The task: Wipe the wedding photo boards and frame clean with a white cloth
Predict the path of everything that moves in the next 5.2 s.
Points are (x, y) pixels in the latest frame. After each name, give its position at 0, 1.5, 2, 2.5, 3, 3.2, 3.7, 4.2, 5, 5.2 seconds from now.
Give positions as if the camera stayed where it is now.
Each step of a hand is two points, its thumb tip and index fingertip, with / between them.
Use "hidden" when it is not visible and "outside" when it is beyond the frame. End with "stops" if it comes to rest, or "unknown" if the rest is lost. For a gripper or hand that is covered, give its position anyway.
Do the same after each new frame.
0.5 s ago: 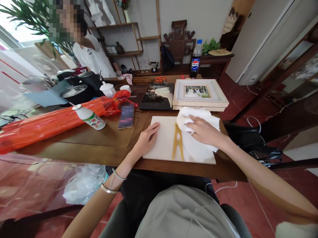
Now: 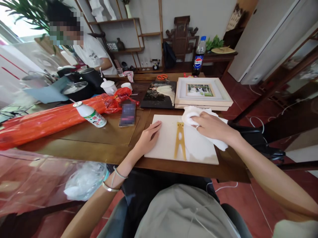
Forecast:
white cloth: (204, 124) (171, 121) (177, 128) (181, 134) (175, 149) (181, 138) (180, 150) (184, 122) (183, 125) (180, 140)
right hand: (198, 125)/(191, 121) (161, 120)/(159, 120) (165, 142)/(163, 136) (162, 142)/(165, 134) (156, 168)/(157, 156) (173, 156)/(167, 149) (164, 169)/(166, 164) (174, 128)/(170, 128) (169, 133)/(168, 128) (166, 157)/(165, 152)

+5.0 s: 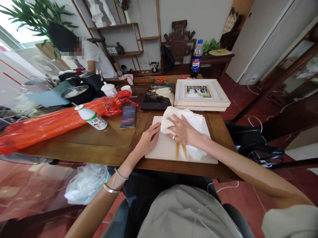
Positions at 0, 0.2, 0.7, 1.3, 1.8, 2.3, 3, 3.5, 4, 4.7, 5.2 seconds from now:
white cloth: (182, 126) (180, 141) (187, 126) (180, 129) (194, 142) (201, 125) (204, 126) (209, 150) (183, 123) stops
right hand: (169, 134)/(168, 130) (166, 158)/(165, 152) (178, 129)/(173, 126) (176, 142)/(170, 137) (191, 163)/(181, 159) (198, 132)/(191, 130) (197, 135)/(192, 133) (214, 171)/(200, 168) (168, 120)/(168, 118) (172, 118)/(174, 118) (172, 122)/(171, 122)

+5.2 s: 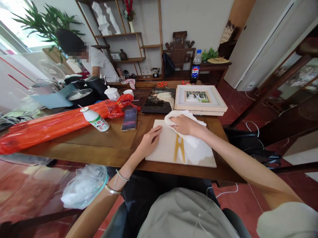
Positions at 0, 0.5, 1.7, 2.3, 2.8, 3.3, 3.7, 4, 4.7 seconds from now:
white cloth: (184, 125) (176, 153) (180, 135) (191, 135) (192, 142) (208, 163) (203, 131) (207, 159) (203, 135)
right hand: (173, 125)/(171, 125) (159, 177)/(160, 172) (165, 150)/(164, 145) (190, 147)/(179, 145) (194, 160)/(182, 160) (198, 185)/(193, 182) (193, 140)/(190, 136) (200, 180)/(193, 174) (199, 152)/(191, 150)

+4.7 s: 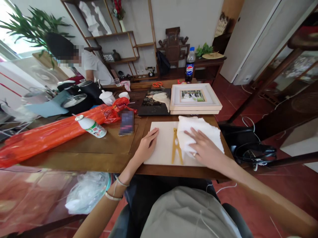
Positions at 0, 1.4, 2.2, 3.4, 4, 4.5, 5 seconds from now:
white cloth: (199, 136) (203, 134) (198, 132) (192, 145) (183, 151) (170, 155) (171, 152)
right hand: (195, 153)/(188, 151) (199, 147)/(192, 144) (191, 141)/(187, 138) (190, 160)/(181, 157) (179, 169)/(170, 162) (155, 174)/(153, 168) (158, 172)/(156, 165)

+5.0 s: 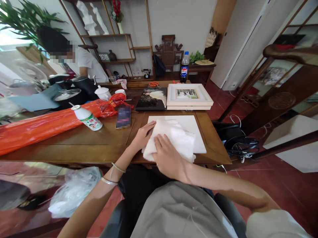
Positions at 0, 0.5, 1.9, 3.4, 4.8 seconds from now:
white cloth: (169, 141) (169, 124) (192, 124) (193, 124) (190, 137)
right hand: (157, 158)/(154, 153) (162, 123)/(159, 119) (195, 133)/(186, 135) (182, 132)/(183, 130) (186, 151)/(182, 153)

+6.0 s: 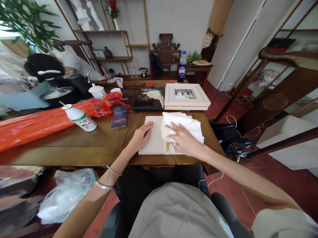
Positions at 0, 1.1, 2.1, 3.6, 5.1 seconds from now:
white cloth: (181, 129) (168, 135) hidden (193, 118) (190, 129)
right hand: (174, 142)/(167, 140) (155, 147)/(152, 142) unknown

